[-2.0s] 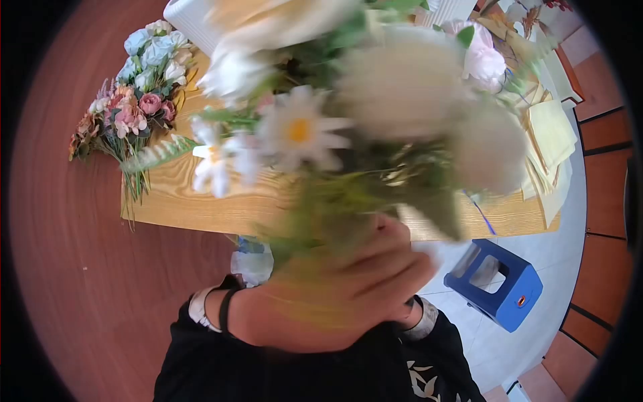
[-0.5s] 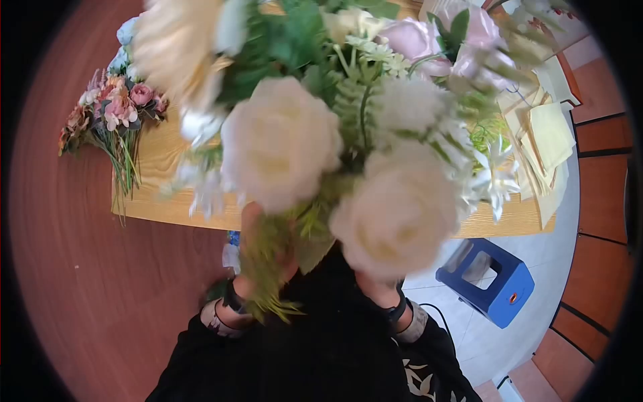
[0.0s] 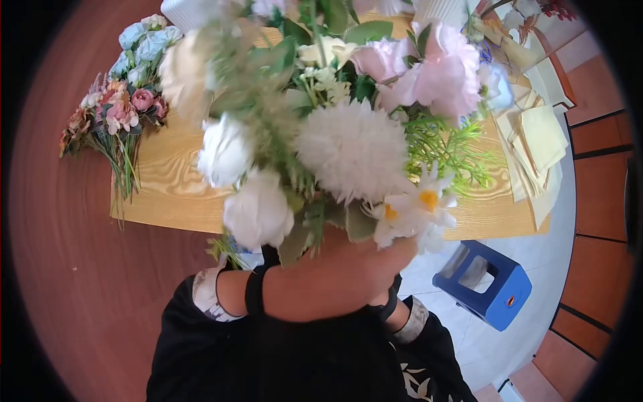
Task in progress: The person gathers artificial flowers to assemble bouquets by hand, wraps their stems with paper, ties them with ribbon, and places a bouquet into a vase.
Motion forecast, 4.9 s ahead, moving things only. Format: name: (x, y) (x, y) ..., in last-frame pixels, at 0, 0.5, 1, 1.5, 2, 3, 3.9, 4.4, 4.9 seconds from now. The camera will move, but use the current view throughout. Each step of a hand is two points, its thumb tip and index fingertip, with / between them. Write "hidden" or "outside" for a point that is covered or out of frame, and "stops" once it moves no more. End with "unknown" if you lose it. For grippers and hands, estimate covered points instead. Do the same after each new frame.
bouquet of white, peach and pink flowers: (337, 136) (298, 134) (340, 108) (306, 126) (312, 127) (296, 125) (294, 122) (286, 110) (298, 117)
short blue ribbon: hidden (375, 194) (330, 213) (339, 238) (353, 245) (315, 225) (291, 250) (311, 211) (319, 220)
left hand: (387, 261)/(410, 239) (320, 225)/(329, 204) (310, 212)/(318, 207) (312, 223)/(315, 215) (310, 235)/(324, 221) (307, 235)/(304, 225) (304, 225)/(309, 215) (283, 214)/(289, 219) (299, 209)/(307, 214)
right hand: (352, 231)/(345, 228) (336, 224)/(317, 242) (344, 205)/(329, 217) (329, 228)/(325, 224) (332, 237)/(331, 231) (326, 217)/(321, 214) (325, 214)/(324, 208) (349, 206)/(342, 213) (354, 198)/(346, 203)

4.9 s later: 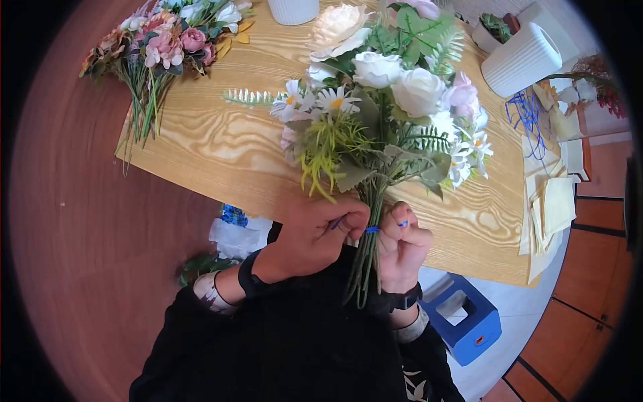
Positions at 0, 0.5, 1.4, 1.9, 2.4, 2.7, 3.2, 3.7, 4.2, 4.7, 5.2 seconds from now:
bouquet of white, peach and pink flowers: (382, 123) (385, 119) (367, 115) (366, 123) (362, 118) (354, 115) (349, 117) (358, 121) (361, 119) (497, 178) (557, 212)
short blue ribbon: (372, 230) (368, 220) (367, 230) (355, 224) (375, 226) (361, 220) (346, 222) (372, 225) (348, 221) (368, 258) (444, 205)
left hand: (363, 216)/(364, 221) (345, 206)/(349, 205) (349, 221)/(355, 215) (344, 225)/(349, 219) (343, 220)/(343, 210) (335, 232)/(335, 223) (332, 223)/(336, 212) (333, 229)/(345, 226) (337, 250)/(333, 210) (371, 275)/(373, 270) (404, 206)/(409, 190)
right hand: (408, 217)/(398, 220) (409, 211)/(400, 211) (391, 233)/(388, 232) (354, 224)/(357, 213) (358, 220)/(357, 213) (352, 219)/(352, 216) (350, 220)/(349, 218) (353, 219)/(356, 216) (371, 209)/(373, 196) (415, 203)/(392, 179) (487, 174)/(488, 172)

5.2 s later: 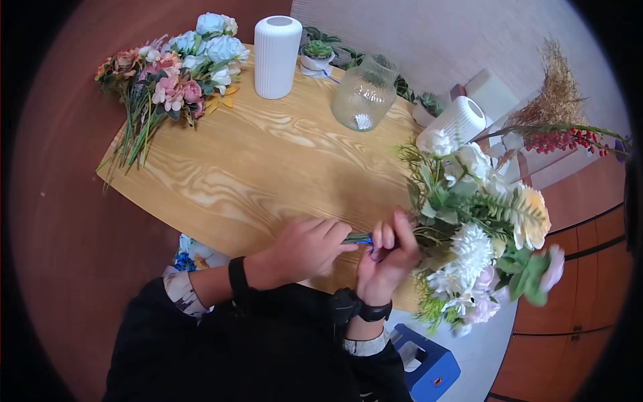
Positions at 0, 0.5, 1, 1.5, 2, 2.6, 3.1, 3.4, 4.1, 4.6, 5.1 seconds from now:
bouquet of white, peach and pink flowers: (462, 233) (458, 234) (441, 215) (327, 146) (314, 149) (294, 102) (415, 251) (409, 251) (408, 241) (408, 232) (407, 229)
short blue ribbon: (370, 240) (371, 246) (358, 246) (265, 189) (256, 202) (234, 183) (340, 242) (329, 246) (329, 246) (326, 249) (325, 243)
cream wrapping paper sheet: hidden hidden hidden (491, 249) (479, 243) (464, 243) (322, 203) (311, 205) (308, 193) (317, 200) (314, 193)
left hand: (341, 245)/(344, 232) (337, 243)/(343, 236) (348, 246)/(348, 245) (270, 192)/(264, 198) (264, 204)/(254, 214) (241, 185)/(240, 191) (322, 249)/(346, 234) (311, 258)/(334, 235) (304, 257)/(327, 238) (303, 259)/(315, 243) (295, 251)/(307, 241)
right hand: (399, 214)/(400, 213) (406, 222)/(410, 219) (365, 227)/(362, 224) (471, 264)/(476, 260) (474, 249)/(477, 250) (427, 272)/(429, 266) (325, 285)/(321, 271) (325, 275)/(322, 263) (343, 265)/(339, 234) (336, 258)/(335, 246) (341, 256)/(335, 248)

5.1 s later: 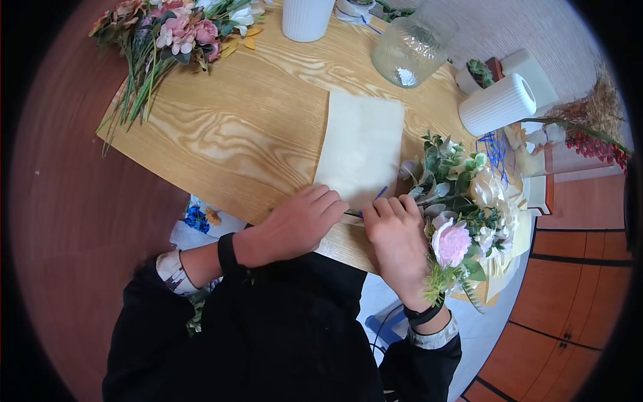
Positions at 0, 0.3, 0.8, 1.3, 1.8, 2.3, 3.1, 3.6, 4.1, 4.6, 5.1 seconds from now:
bouquet of white, peach and pink flowers: (457, 211) (459, 217) (455, 214) (456, 217) (456, 215) (457, 215) (459, 224) (485, 220) (498, 216) (491, 213) (496, 223)
short blue ribbon: (363, 214) (381, 197) hidden hidden hidden hidden hidden hidden hidden hidden hidden
cream wrapping paper sheet: (359, 156) (351, 162) (352, 168) (353, 166) (353, 164) (355, 166) (346, 168) (382, 161) (390, 154) (369, 150) (391, 162)
left hand: (327, 221)/(342, 211) (319, 215)/(335, 206) (335, 236)/(345, 221) (336, 234)/(348, 213) (336, 233)/(348, 211) (340, 232)/(349, 210) (342, 226)/(340, 222) (352, 202)/(345, 198) (373, 201)/(376, 188) (368, 204)/(362, 196) (343, 191)/(343, 186)
right hand: (380, 232)/(374, 222) (379, 237)/(371, 222) (377, 239)/(369, 227) (377, 231)/(369, 216) (378, 229)/(377, 214) (371, 221)/(377, 212) (368, 231)/(370, 228) (393, 216)/(392, 209) (402, 216)/(403, 206) (394, 201)/(399, 200) (397, 218)/(397, 210)

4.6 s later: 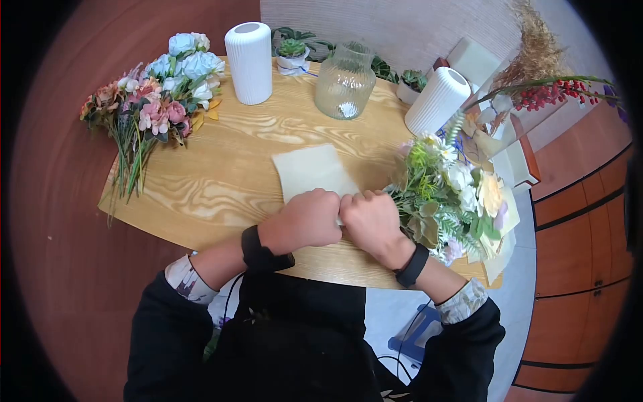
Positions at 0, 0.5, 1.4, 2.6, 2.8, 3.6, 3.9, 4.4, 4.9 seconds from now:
cream wrapping paper sheet: (315, 181) (338, 185) (320, 192) (319, 192) (316, 196) (340, 197) (322, 196) (340, 207) (354, 199)
left hand: (330, 225)/(325, 220) (309, 221)/(307, 217) (324, 233)/(324, 228) (328, 235)/(327, 228) (325, 243)/(322, 237) (338, 232)/(343, 219) (331, 235)/(332, 230) (315, 233)/(316, 229) (341, 228)/(341, 224)
right hand: (353, 217)/(356, 215) (358, 230)/(357, 224) (354, 218)/(352, 212) (357, 228)/(355, 220) (355, 229)/(353, 223) (362, 239)/(360, 229) (361, 234)/(359, 226) (363, 237)/(364, 229) (369, 237)/(366, 230)

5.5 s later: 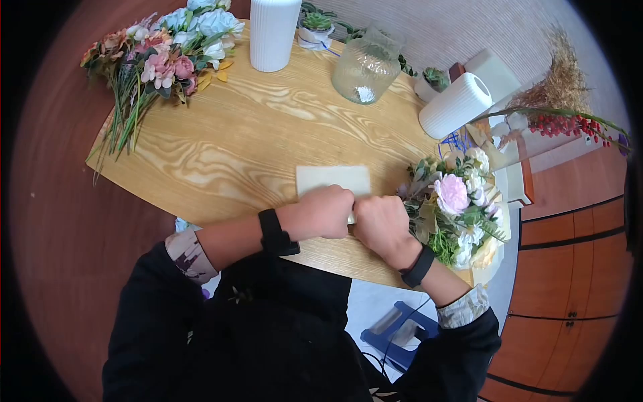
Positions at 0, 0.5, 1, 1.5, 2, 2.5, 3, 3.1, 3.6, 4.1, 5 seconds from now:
bouquet of white, peach and pink flowers: (450, 206) (462, 223) (456, 214) (464, 224) (463, 221) (468, 219) (468, 220) (467, 220) (467, 221) (457, 224) (467, 221)
cream wrapping paper sheet: (334, 183) (350, 202) (341, 188) (351, 206) (354, 217) (356, 215) (362, 217) (363, 218) (364, 206) (355, 212) (371, 216)
left hand: (332, 222)/(332, 219) (326, 216)/(330, 210) (337, 225)/(337, 218) (325, 214)/(328, 210) (342, 234)/(340, 224) (330, 214)/(332, 211) (348, 229)/(349, 216) (347, 229)/(347, 216) (348, 213)/(348, 207) (335, 217)/(335, 213) (354, 218)/(358, 209)
right hand: (364, 221)/(364, 216) (370, 233)/(371, 225) (367, 224)/(366, 211) (373, 230)/(374, 224) (369, 224)/(371, 214) (375, 229)/(375, 225) (371, 230)/(373, 219) (371, 230)/(372, 218) (375, 223)/(377, 218) (369, 223)/(373, 220) (376, 227)/(379, 222)

